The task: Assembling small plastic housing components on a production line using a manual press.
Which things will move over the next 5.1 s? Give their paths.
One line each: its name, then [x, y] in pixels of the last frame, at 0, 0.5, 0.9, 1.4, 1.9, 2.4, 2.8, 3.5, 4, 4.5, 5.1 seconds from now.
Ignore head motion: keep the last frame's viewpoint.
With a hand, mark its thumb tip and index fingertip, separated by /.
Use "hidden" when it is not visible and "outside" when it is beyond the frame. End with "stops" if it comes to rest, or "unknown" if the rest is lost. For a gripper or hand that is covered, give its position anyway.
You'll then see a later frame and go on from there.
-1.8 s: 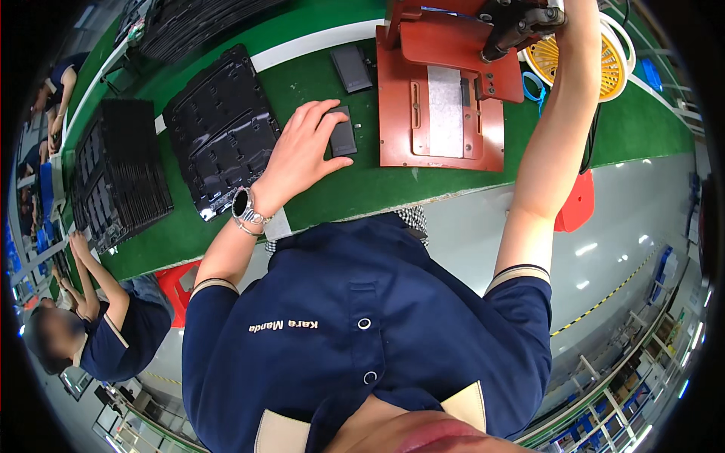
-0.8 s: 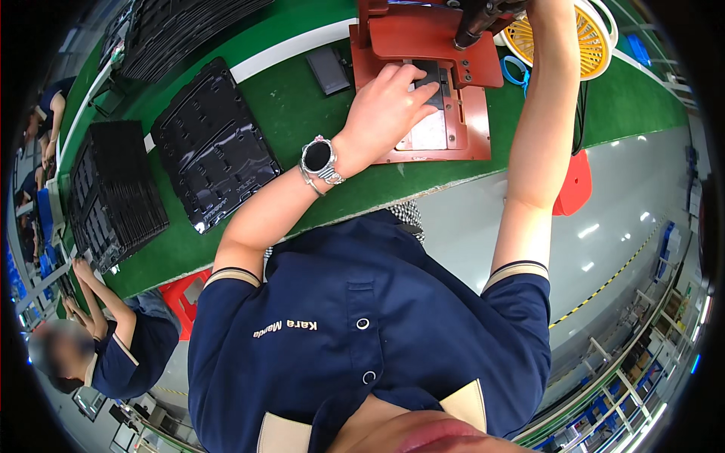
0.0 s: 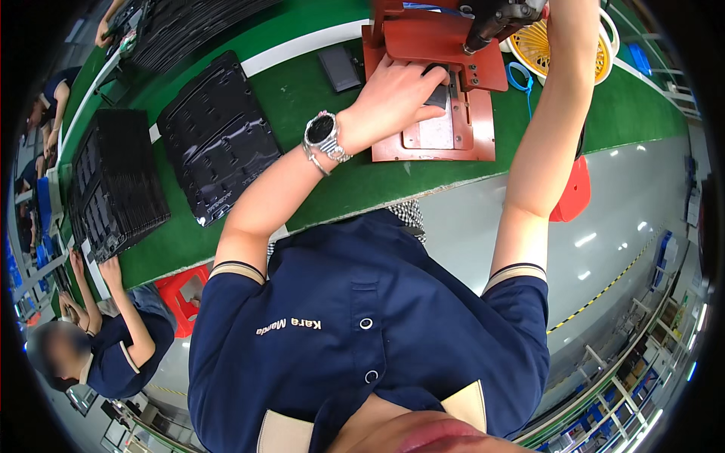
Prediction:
dark gray rectangular housing: [435, 88] [339, 65] [353, 62] [307, 117] [321, 116] [265, 154] [206, 175] [214, 175] [220, 179] [222, 176] [210, 166]
dark gray rectangular housing: [340, 68] [340, 68] [340, 68] [340, 68] [340, 68] [340, 68] [340, 68] [340, 68] [340, 68] [340, 68] [322, 123]
black molded plastic tray: [219, 136] [219, 136] [219, 136] [219, 136] [222, 148] [204, 161] [196, 165] stops
press lever with pale handle: [542, 6] [543, 0] outside stops
left hand: [435, 108]/[441, 79] [354, 86]/[340, 45] [355, 84]/[358, 39] [324, 123]/[327, 80] [291, 180]/[266, 139] [292, 174]/[280, 148] [241, 165]/[244, 148] [256, 166]/[251, 149] [241, 168]/[260, 153] [251, 167]/[259, 151] [229, 171]/[234, 155]
right hand: outside outside [573, 30]/[573, 17] [325, 124]/[313, 98] [329, 104]/[325, 89] [286, 130]/[283, 119] [256, 148]/[259, 151] [255, 163]/[257, 167] [251, 151]/[258, 161] [253, 156]/[263, 162] [306, 130]/[295, 105]

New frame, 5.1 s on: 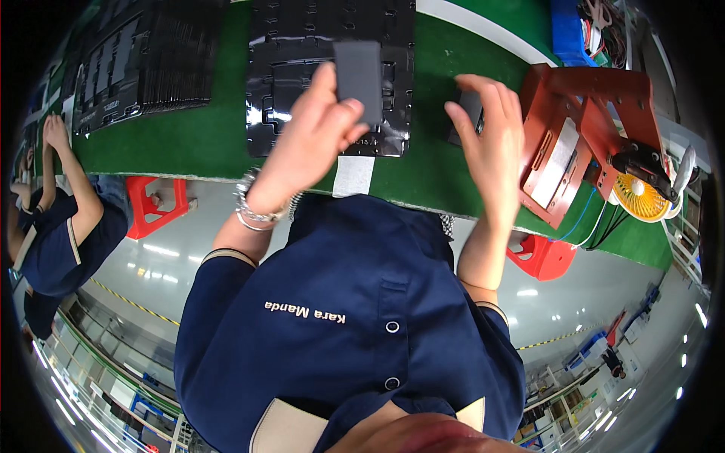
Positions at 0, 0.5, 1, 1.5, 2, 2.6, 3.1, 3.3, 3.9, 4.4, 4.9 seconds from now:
dark gray rectangular housing: [358, 83] [292, 15] [293, 23] stops
dark gray rectangular housing: [467, 114] [471, 110] [373, 95] [384, 101] [397, 118] [400, 125] [351, 47] [333, 17] [331, 24] stops
dark gray rectangular housing: hidden hidden hidden [470, 102] [470, 102] [470, 102] [466, 117] [462, 119] [396, 97] [397, 101] [393, 104]
left hand: [350, 96]/[358, 80] [279, 27]/[266, 12] [390, 99]/[393, 79] [397, 117]/[395, 78] [394, 113]/[409, 103] [400, 120]/[409, 98] [349, 65]/[350, 41] [326, 26]/outside [400, 96]/[407, 88] [407, 116]/[407, 85] [406, 119]/[394, 94]
right hand: [450, 110]/[461, 83] [459, 136]/[484, 85] [416, 107]/[417, 91] [406, 117]/[404, 120] [422, 108]/[409, 116] [418, 114]/[411, 118] [453, 132]/[469, 89] [458, 141]/[470, 91] [418, 125]/[439, 78] [420, 115]/[416, 117] [414, 119]/[408, 125]

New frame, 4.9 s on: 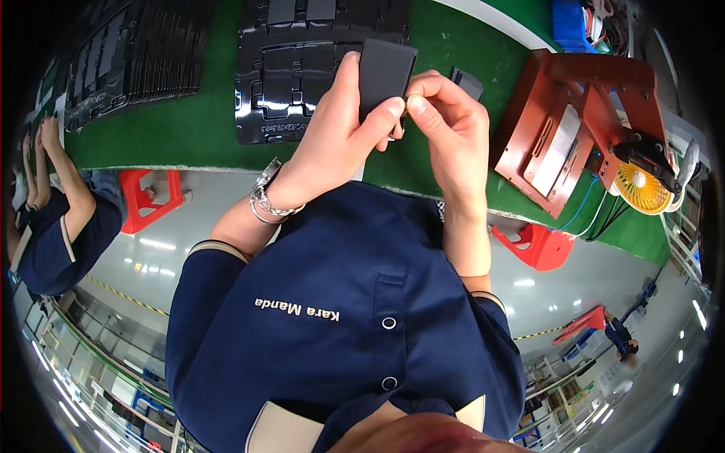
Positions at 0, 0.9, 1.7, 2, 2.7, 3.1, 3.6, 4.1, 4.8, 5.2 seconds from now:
dark gray rectangular housing: [385, 83] [376, 10] [365, 7] [365, 7] [365, 7] [365, 7] hidden hidden hidden hidden
dark gray rectangular housing: [468, 85] [468, 85] [465, 99] [412, 98] [400, 91] [389, 95] [399, 100] [378, 98] [273, 71] [273, 71]
dark gray rectangular housing: hidden hidden hidden [466, 86] [466, 86] [466, 86] [466, 86] [466, 86] [436, 100] [368, 93]
left hand: [400, 100]/[387, 76] [346, 61]/[331, 30] [371, 85]/[375, 62] [419, 104]/[422, 90] [410, 107]/[403, 79] [398, 100]/[397, 79] [401, 108]/[390, 86] [377, 98]/[383, 80] [300, 84]/[293, 64] [370, 101]/[375, 83]
right hand: [409, 100]/[402, 107] outside [454, 126]/[463, 62] [423, 123]/[444, 63] [419, 107]/[416, 112] [421, 103]/[410, 112] [414, 98]/[412, 105] [419, 108]/[412, 104] [428, 134]/[453, 73] [408, 98]/[415, 76]

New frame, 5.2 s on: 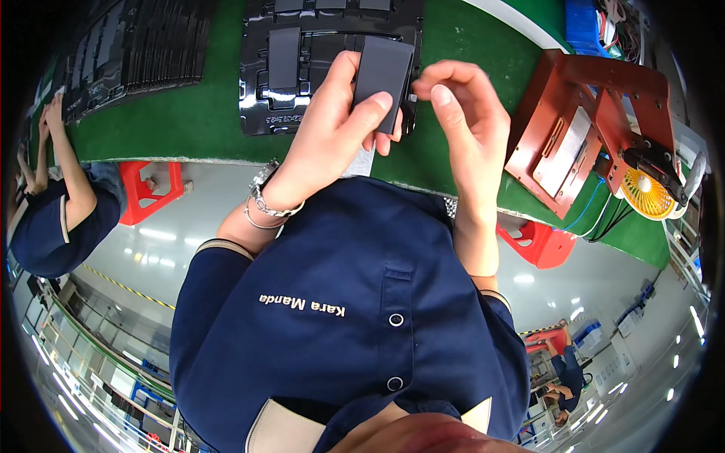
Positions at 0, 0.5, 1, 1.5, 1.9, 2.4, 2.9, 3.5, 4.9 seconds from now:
dark gray rectangular housing: [382, 85] [384, 92] [390, 94] [389, 90] [384, 96] [327, 63] stops
dark gray rectangular housing: [471, 87] [471, 87] [471, 87] [471, 87] [471, 87] [471, 87] [467, 99] [394, 83] [398, 92]
left hand: [384, 93]/[387, 75] [398, 102]/[394, 73] [406, 113]/[395, 75] [401, 108]/[387, 66] [385, 99]/[392, 78] [288, 74]/[288, 41] [326, 75]/[332, 59] [409, 90]/[412, 66] [405, 102]/[404, 70]
right hand: [423, 93]/[430, 70] [417, 104]/[411, 109] [416, 111]/[413, 112] [409, 108]/[408, 109] [405, 79]/[402, 53] [352, 41]/[347, 21] [461, 118]/[470, 65] [431, 92]/[426, 93] [414, 90]/[414, 96]

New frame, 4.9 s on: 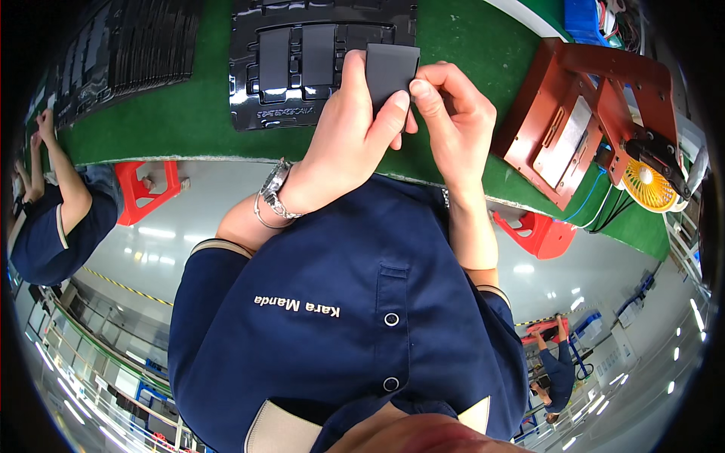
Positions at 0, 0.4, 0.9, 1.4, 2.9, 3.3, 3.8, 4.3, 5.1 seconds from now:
dark gray rectangular housing: [274, 59] [274, 59] [274, 59] [274, 59] [68, 61] [81, 59] [69, 66] stops
dark gray rectangular housing: [318, 54] [318, 54] [318, 54] [318, 54] [92, 39] [100, 43] [80, 53] stops
dark gray rectangular housing: [391, 83] [378, 90] [379, 47] [365, 57] [120, 17] [121, 27] [96, 37] stops
black molded plastic tray: [322, 29] [322, 29] [322, 29] [319, 29] [104, 9] [113, 11] hidden hidden hidden
left hand: [398, 93]/[398, 60] [387, 91]/[394, 75] [272, 66]/[257, 46] [257, 67]/[227, 51] unknown
right hand: [408, 81]/[408, 86] [420, 70]/[397, 68] [391, 36]/[386, 14] [403, 63]/[403, 37] [464, 100]/[466, 82] [430, 55]/[430, 31] outside outside [373, 51]/[357, 23]

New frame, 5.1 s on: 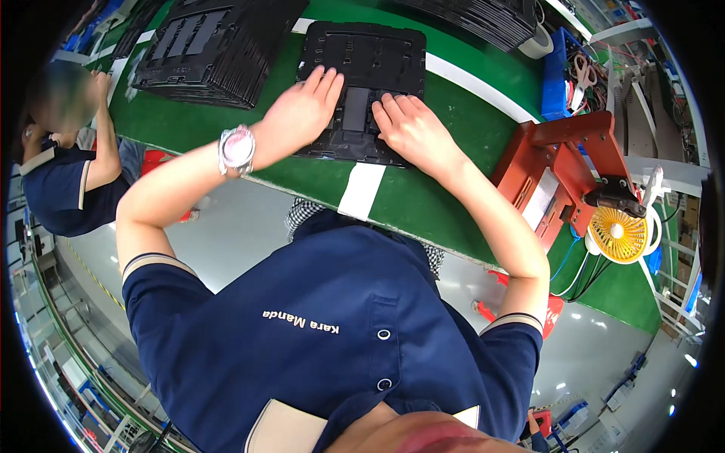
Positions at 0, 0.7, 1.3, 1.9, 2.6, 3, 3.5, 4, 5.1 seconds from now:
press lever with pale handle: [652, 189] [652, 189] [652, 189] [652, 189] [652, 189] [650, 201] [646, 215] [642, 230] [649, 197]
dark gray rectangular housing: hidden hidden [446, 108] [470, 165] [465, 157] [523, 191] [538, 199] [538, 202] [490, 125]
left hand: [318, 105]/[336, 72] [338, 122]/[358, 98] [350, 83]/[359, 68] [462, 137]/[477, 120] [442, 175]/[476, 143] [503, 209]/[533, 180] [520, 212]/[533, 201] [522, 215]/[534, 206] [451, 171]/[485, 137]
right hand: [390, 128]/[383, 103] [387, 120]/[382, 101] [448, 116]/[458, 96] [472, 163]/[478, 138] [546, 230]/[556, 215] [582, 249]/[587, 238] [619, 245]/[625, 234] [644, 215]/[656, 207] [670, 182]/[647, 180]

